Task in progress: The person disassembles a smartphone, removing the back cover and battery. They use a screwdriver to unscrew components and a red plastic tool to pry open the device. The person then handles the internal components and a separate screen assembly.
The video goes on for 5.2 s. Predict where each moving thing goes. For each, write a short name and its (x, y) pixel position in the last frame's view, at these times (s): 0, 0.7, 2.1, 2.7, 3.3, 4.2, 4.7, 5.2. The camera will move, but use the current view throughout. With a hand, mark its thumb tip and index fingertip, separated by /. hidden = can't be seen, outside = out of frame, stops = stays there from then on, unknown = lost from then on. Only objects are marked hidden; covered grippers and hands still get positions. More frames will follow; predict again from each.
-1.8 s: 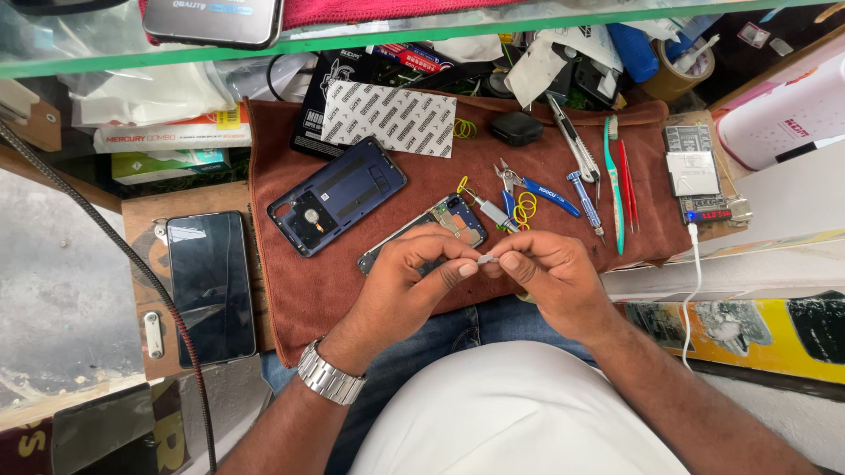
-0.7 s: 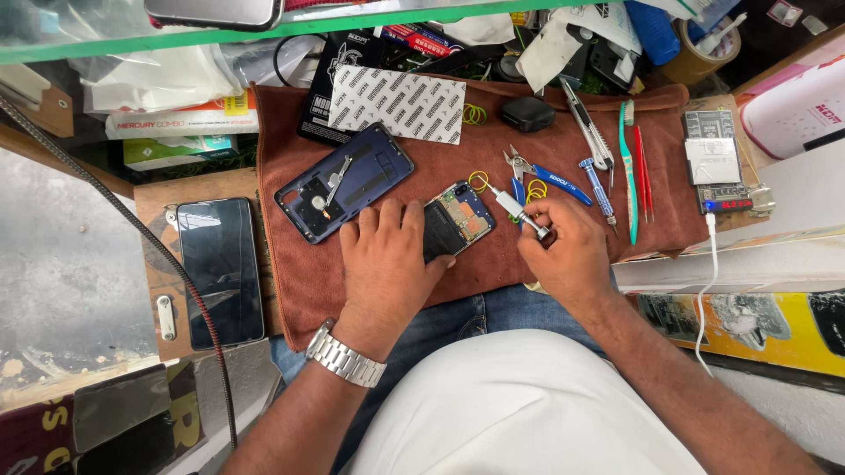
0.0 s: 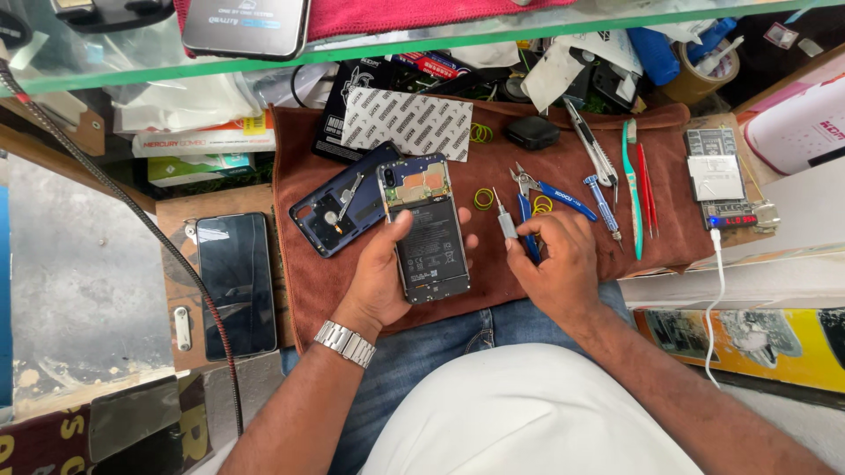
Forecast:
opened smartphone body: (424, 228) (447, 245) (466, 254) (476, 249) (472, 249) (462, 234) (455, 231) (448, 230)
black phone battery: (429, 241) (444, 259) (456, 268) (461, 268) (458, 268) (445, 253) (434, 250) (433, 250)
red tweezers: (647, 189) (647, 189) (647, 189) (647, 189) (647, 189) (648, 172) (640, 176) (641, 170)
left hand: (395, 208)/(442, 199) (414, 231)/(472, 241) (437, 251)/(482, 239) (450, 250)/(487, 231) (448, 249)/(482, 221) (423, 216)/(466, 217) (396, 202)/(453, 211) (391, 199)/(453, 209)
right hand: (513, 242)/(524, 235) (465, 225)/(467, 220) (477, 236)/(487, 229) (479, 236)/(483, 234) (477, 235)/(482, 231) (652, 195)/(660, 189) (638, 193)/(643, 195) (637, 188)/(645, 189)

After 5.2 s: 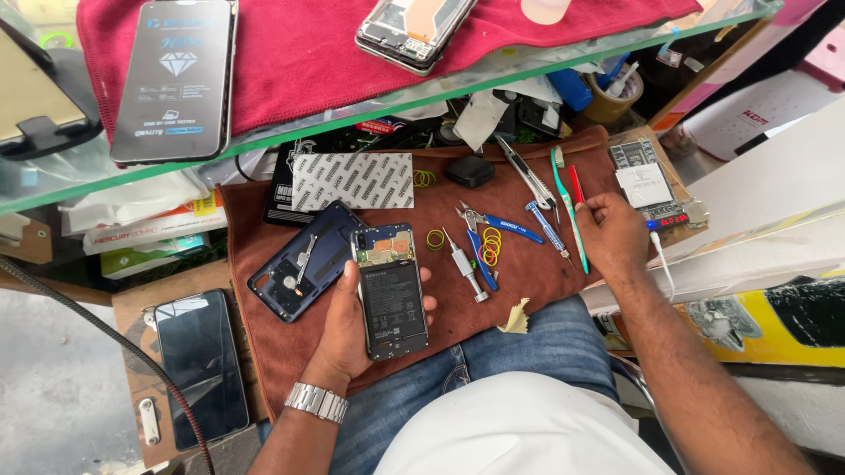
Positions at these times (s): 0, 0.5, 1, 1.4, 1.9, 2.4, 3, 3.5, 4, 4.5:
opened smartphone body: (389, 292) (393, 292) (388, 290) (379, 293) (371, 307) (309, 317) (329, 304) (341, 295) (359, 283) (385, 265)
black phone battery: (392, 302) (395, 303) (391, 300) (381, 305) (376, 320) (312, 329) (331, 317) (345, 308) (364, 295) (393, 277)
red tweezers: (578, 191) (576, 201) (576, 198) (602, 186) (574, 197) (584, 204) stops
long metal pry tool: hidden hidden hidden hidden hidden hidden hidden hidden (710, 155) (690, 189)
left hand: (345, 261)/(408, 258) (350, 261)/(412, 262) (332, 261)/(401, 255) (316, 261)/(395, 257) (321, 283)/(383, 276) (299, 255)/(341, 252) (292, 247)/(323, 250) (390, 195)/(404, 208) (398, 179)/(413, 191) (321, 240)/(393, 217)
right hand: (579, 207)/(588, 207) (579, 213)/(586, 218) (582, 209)/(587, 213) (606, 204)/(613, 198) (577, 212)/(585, 196) (591, 34)/outside (641, 45)/(671, 2) (648, 76)/(700, 38) (736, 147)/(739, 136) (670, 193)/(652, 189)

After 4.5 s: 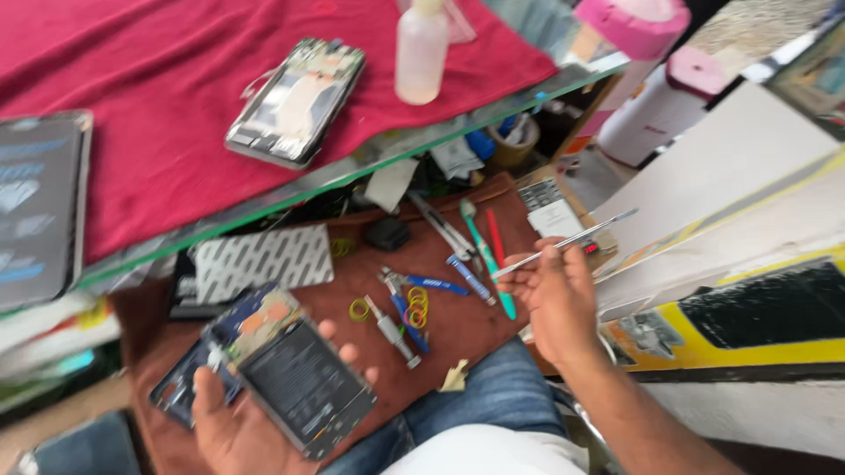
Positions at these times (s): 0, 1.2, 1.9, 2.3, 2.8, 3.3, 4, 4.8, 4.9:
opened smartphone body: (291, 369) (264, 408) (228, 441) (241, 429) (303, 418) (259, 423) (242, 424) (252, 442) (283, 445)
black phone battery: (300, 380) (289, 432) (262, 466) (267, 444) (304, 427) (273, 430) (260, 434) (278, 473) outside
long metal pry tool: (565, 243) (505, 425) outside outside outside (493, 454) (467, 435) (529, 434) (528, 447)
left hand: (211, 362)/(296, 314) (134, 452)/(275, 324) outside/(258, 344) (124, 466)/(248, 332) (206, 399)/(306, 338) (173, 419)/(263, 342) (149, 434)/(253, 348) outside/(329, 351) outside/(358, 358)
right hand: (549, 249)/(537, 245) (466, 428)/(481, 390) (430, 460)/(439, 438) (423, 470)/(432, 457) outside (456, 431)/(468, 420) (443, 417)/(448, 412) (491, 427)/(507, 428) (486, 433)/(506, 430)

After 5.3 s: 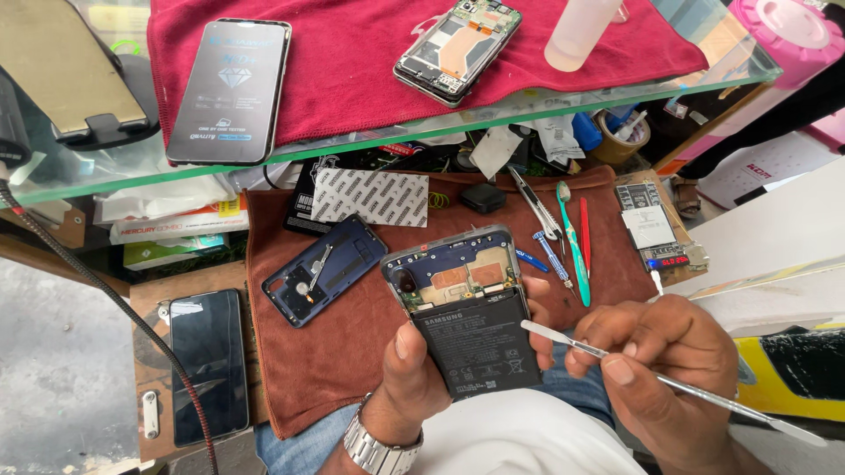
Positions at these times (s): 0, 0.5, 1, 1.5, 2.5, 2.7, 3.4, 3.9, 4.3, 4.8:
opened smartphone body: (465, 313) (476, 318) (482, 319) (495, 321) (453, 352) (450, 349) (455, 279) (477, 289) (497, 298) (476, 290)
black phone battery: (478, 344) (487, 350) (488, 353) (495, 353) (450, 379) (448, 375) (462, 299) (481, 311) (496, 323) (478, 312)
long metal pry tool: (673, 383) (687, 395) (681, 369) (673, 366) (586, 451) (585, 446) (643, 317) (557, 327) (567, 301) (553, 312)
left hand: (404, 330)/(530, 283) (401, 327)/(541, 296) (399, 298)/(549, 313) (445, 320)/(553, 321) (365, 349)/(498, 381) (367, 347)/(493, 364) (400, 256)/(497, 257) (427, 284)/(507, 270) (449, 299)/(526, 286) (433, 301)/(506, 266)
right hand: (616, 360)/(637, 359) (630, 370)/(649, 373) (629, 361)/(642, 351) (620, 352)/(622, 344) (540, 439)/(573, 434) (542, 431)/(574, 431) (609, 303)/(615, 280) (518, 325)/(509, 291) (517, 311)/(521, 303) (516, 317)/(514, 278)

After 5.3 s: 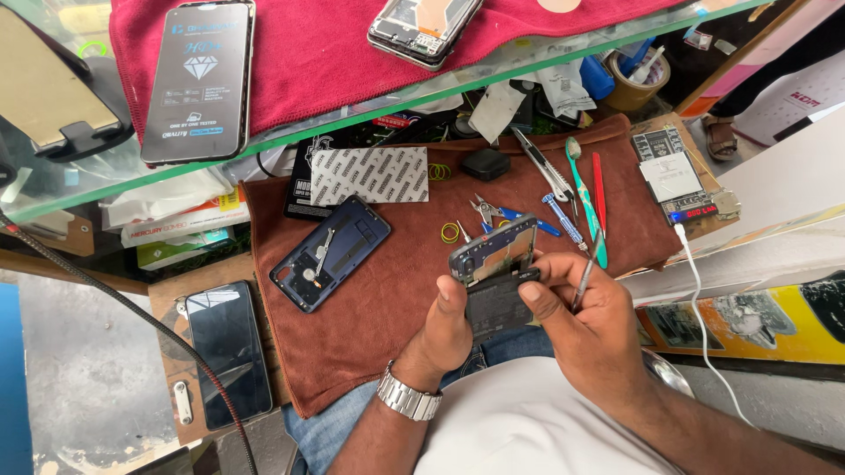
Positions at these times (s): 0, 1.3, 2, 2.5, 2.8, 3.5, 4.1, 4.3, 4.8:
opened smartphone body: (498, 276) (459, 258) (448, 257) (437, 261) (441, 257) (434, 259) (440, 261) (444, 261) (454, 271)
black phone battery: (502, 302) (467, 273) (463, 264) (462, 256) (467, 253) (463, 259) (471, 259) (475, 260) (484, 273)
long metal pry tool: (582, 288) (664, 281) (588, 369) (573, 380) (570, 377) (584, 370) (564, 377) (561, 379) (576, 308)
left hand: (442, 282)/(527, 255) (389, 225)/(489, 217) (428, 275)/(453, 214) (440, 292)/(421, 220) (432, 280)/(428, 225) (431, 265)/(429, 224) (433, 245)/(436, 231) (433, 245)/(440, 236) (439, 246)/(460, 230)
right hand: (530, 289)/(527, 281) (705, 264)/(640, 297) (549, 349)/(548, 329) (529, 343)/(528, 324) (522, 336)/(521, 316) (526, 330)/(518, 316) (507, 324)/(505, 310) (505, 324)/(503, 310) (524, 317)/(539, 292)

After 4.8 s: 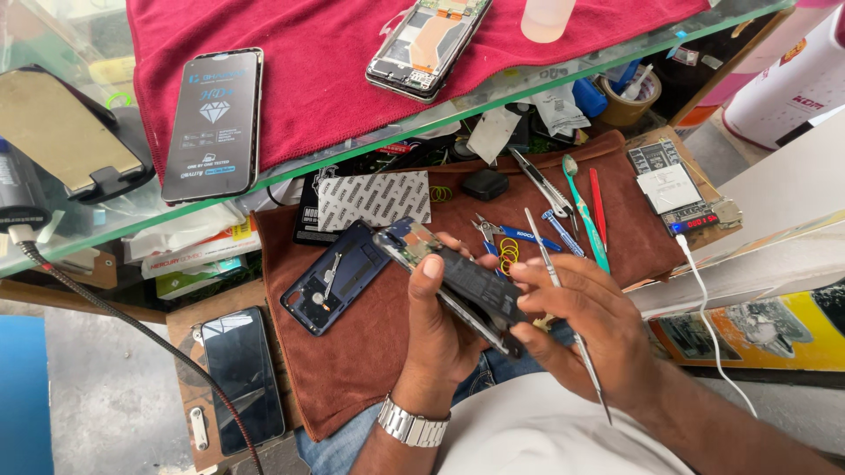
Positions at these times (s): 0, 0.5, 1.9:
opened smartphone body: (452, 285) (459, 302) (389, 320)
black phone battery: (478, 286) (490, 289) (529, 295)
long metal pry tool: (568, 317) (553, 333) (618, 320)
left hand: (433, 262)/(456, 246) (426, 259)/(473, 257) (532, 314)/(529, 311)
right hand: (519, 328)/(531, 302) (527, 323)/(518, 286) (567, 326)/(561, 284)

